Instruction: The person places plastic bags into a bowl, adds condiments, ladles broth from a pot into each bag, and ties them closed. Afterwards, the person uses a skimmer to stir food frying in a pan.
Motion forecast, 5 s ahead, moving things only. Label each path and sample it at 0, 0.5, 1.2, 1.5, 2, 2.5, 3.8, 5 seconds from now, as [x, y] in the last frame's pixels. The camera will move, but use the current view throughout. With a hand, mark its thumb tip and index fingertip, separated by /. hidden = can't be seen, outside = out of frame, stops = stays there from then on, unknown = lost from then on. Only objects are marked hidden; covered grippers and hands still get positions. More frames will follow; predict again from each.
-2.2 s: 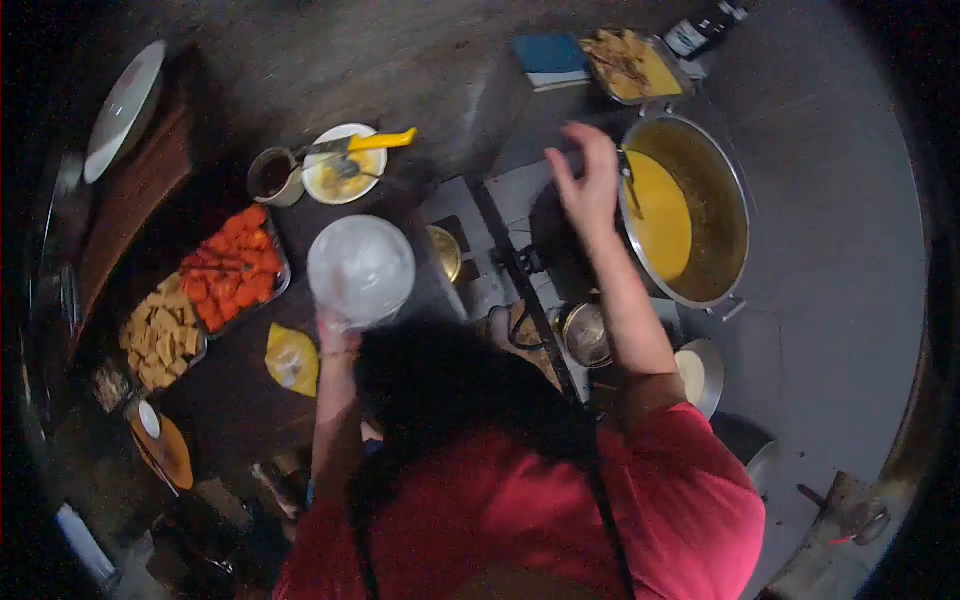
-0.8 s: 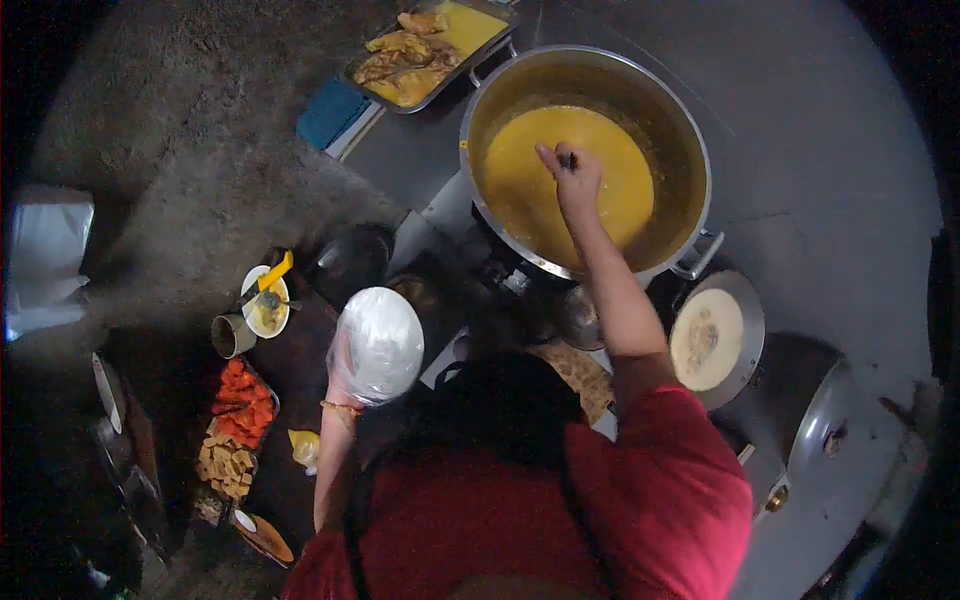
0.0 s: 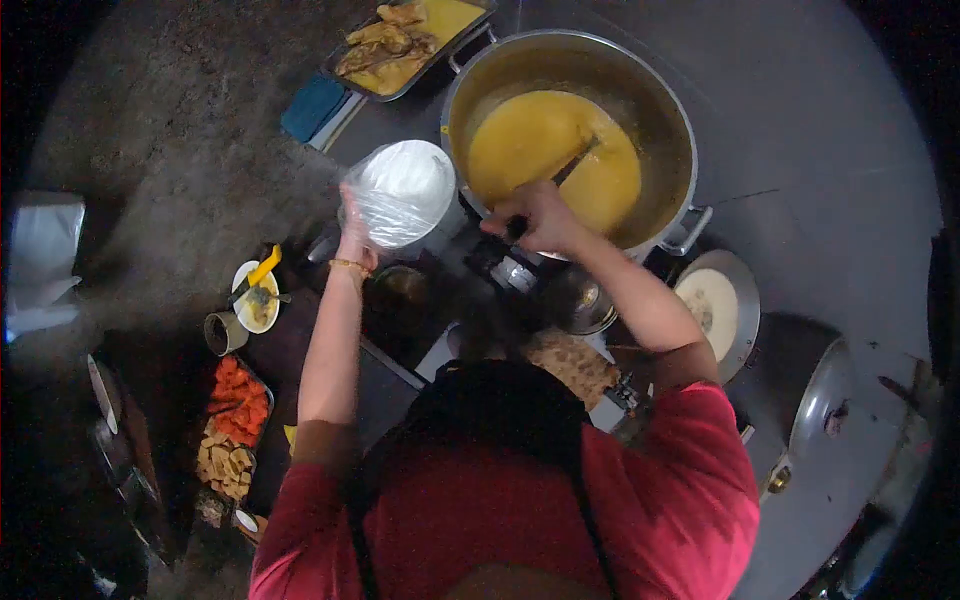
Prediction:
white ceramic bowl: [408, 190] [439, 167] [477, 154] [506, 121] [486, 114] [473, 148] [469, 163] [287, 388]
clear plastic broth bag: [398, 195] [427, 169] [463, 154] [496, 120] [477, 117] [466, 150] [462, 162] [311, 362]
long metal ladle: [558, 178] [627, 209] [697, 174] [718, 186] [626, 193] [705, 188] [682, 194] [464, 200]
left hand: [340, 182]/[380, 182] [376, 147]/[408, 157] [428, 131]/[442, 147] [458, 101]/[479, 115] [422, 103]/[448, 103] [431, 129]/[444, 144] [418, 146]/[439, 155] [275, 365]/[287, 344]
right hand: [500, 236]/[513, 234] [635, 303]/[675, 306] [880, 355]/[847, 371] [865, 484]/[848, 463] [703, 208]/[701, 211] [870, 371]/[840, 384] [857, 361]/[828, 376] [417, 215]/[439, 206]

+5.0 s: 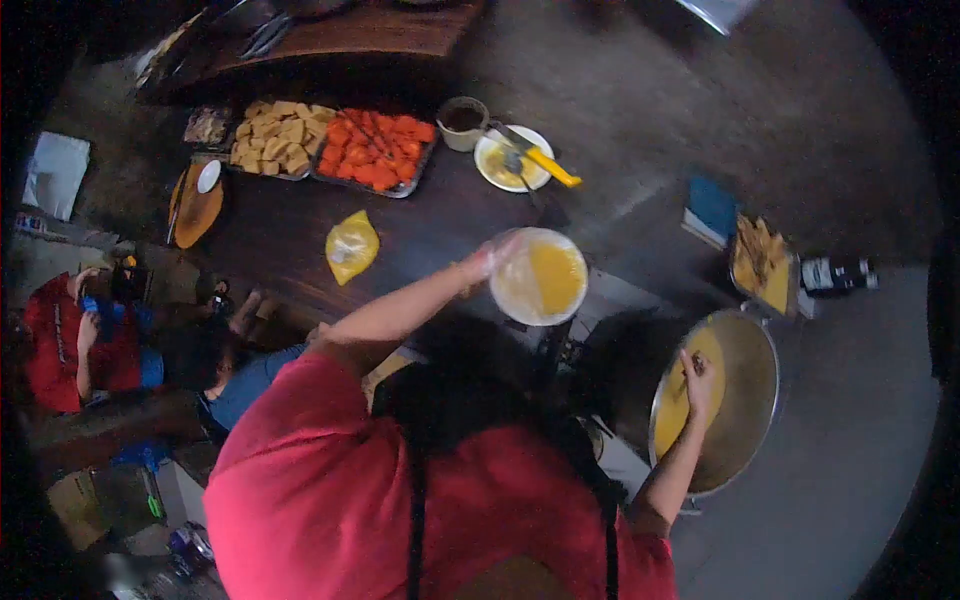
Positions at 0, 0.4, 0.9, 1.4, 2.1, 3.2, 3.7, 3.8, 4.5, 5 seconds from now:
white ceramic bowl: [538, 276] [383, 187] [368, 155] [373, 147] [380, 153] [394, 221] [379, 246] [375, 235] stops
clear plastic broth bag: [533, 276] [407, 219] [399, 196] [405, 187] [409, 190] [444, 245] [417, 270] [415, 259] [397, 241] [384, 254]
long metal ladle: [691, 372] [688, 342] stops
thin metal chili sauce spoon: [492, 136] [492, 136] hidden hidden [475, 126] [487, 130] [487, 130] [487, 130] hidden hidden
left hand: [524, 236]/[532, 237] [376, 194]/[393, 198] [369, 176]/[385, 184] [377, 168]/[393, 171] [378, 169]/[394, 175] [438, 215]/[450, 230] [413, 234]/[410, 258] [417, 236]/[409, 251] [405, 244]/[410, 230] [387, 267]/[377, 243]
right hand: [688, 350]/[694, 363] [504, 130]/[523, 124] [487, 128]/[487, 125] [500, 126]/[505, 121] [498, 132]/[498, 128] [441, 200]/[444, 206] [431, 245]/[436, 250] [430, 232]/[434, 240] [432, 235]/[425, 215] [395, 261]/[383, 260]

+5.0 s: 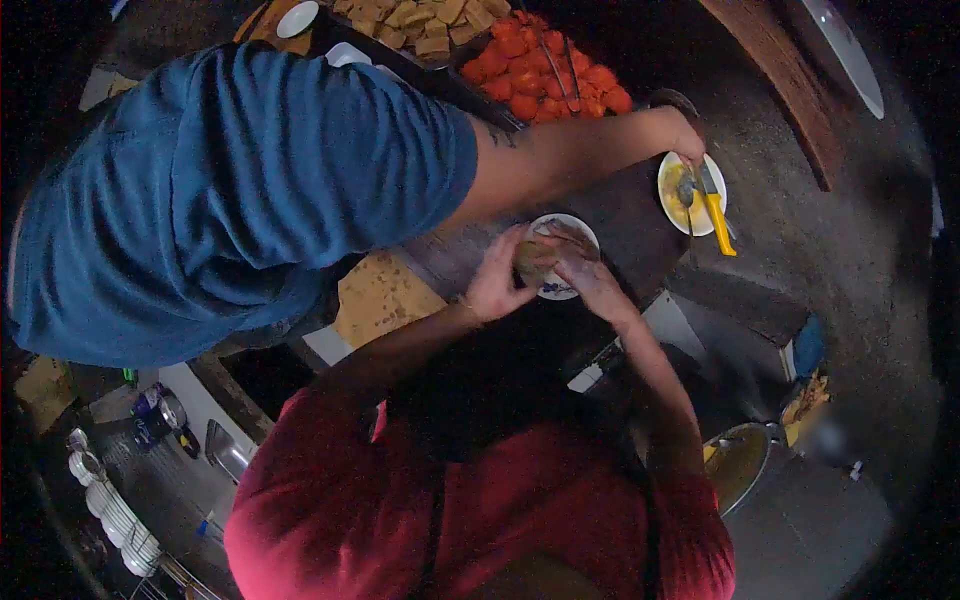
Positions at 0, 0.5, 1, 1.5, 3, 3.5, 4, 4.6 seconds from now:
white ceramic bowl: [559, 255] [559, 255] [559, 255] [559, 255] [561, 258] [575, 283] hidden [837, 28]
clear plastic broth bag: [543, 258] [560, 256] [577, 254] [562, 265] [468, 250] [460, 247] [449, 252] [339, 415]
knotted bag of yellow broth: [470, 188] [470, 188] [470, 188] [470, 188] hidden [484, 187] [469, 182] [341, 381]
left hand: [537, 272]/[539, 238] [592, 290]/[602, 269] [564, 285]/[574, 279] [554, 272]/[556, 267] [434, 238]/[459, 247] [468, 194]/[447, 181] [452, 207]/[451, 203] [314, 359]/[315, 356]
right hand: [556, 277]/[540, 266] [595, 268]/[589, 254] [600, 250]/[593, 256] [574, 257]/[567, 265] [547, 278]/[557, 261] [609, 290]/[614, 289] unknown

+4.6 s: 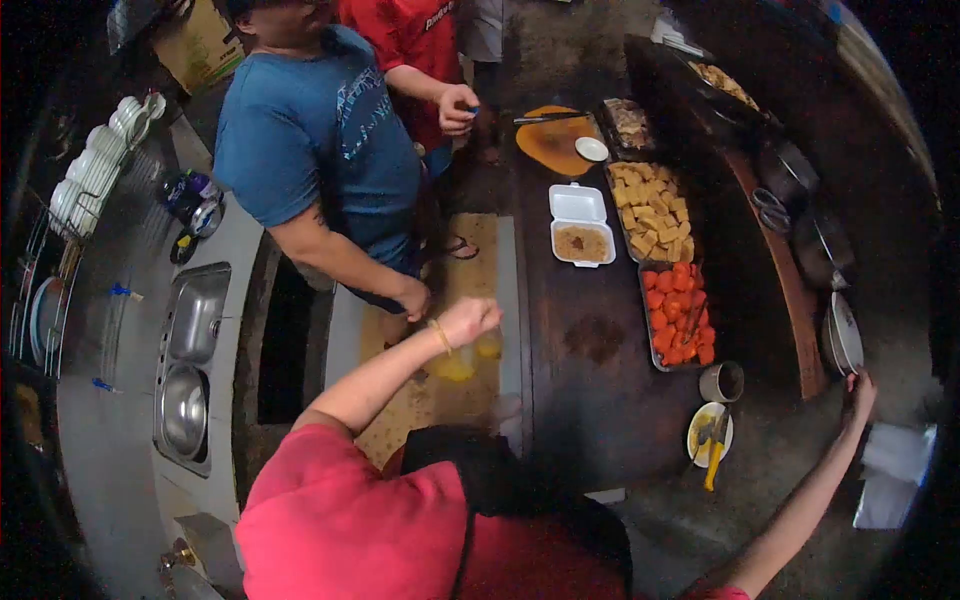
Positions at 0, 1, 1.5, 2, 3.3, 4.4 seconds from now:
clear plastic broth bag: [454, 361] [462, 152] [473, 161] hidden hidden hidden
knotted bag of yellow broth: [487, 345] [476, 146] hidden hidden hidden hidden
left hand: [501, 314]/[491, 316] [470, 117]/[466, 117] [489, 161]/[499, 155] [474, 273]/[482, 271] [284, 479]/[296, 473] [293, 457]/[302, 450]
right hand: [859, 366]/[857, 365] [662, 540]/[661, 535] [467, 522]/[461, 524] [383, 521]/[379, 522] [205, 543]/[206, 543] [166, 543]/[165, 543]

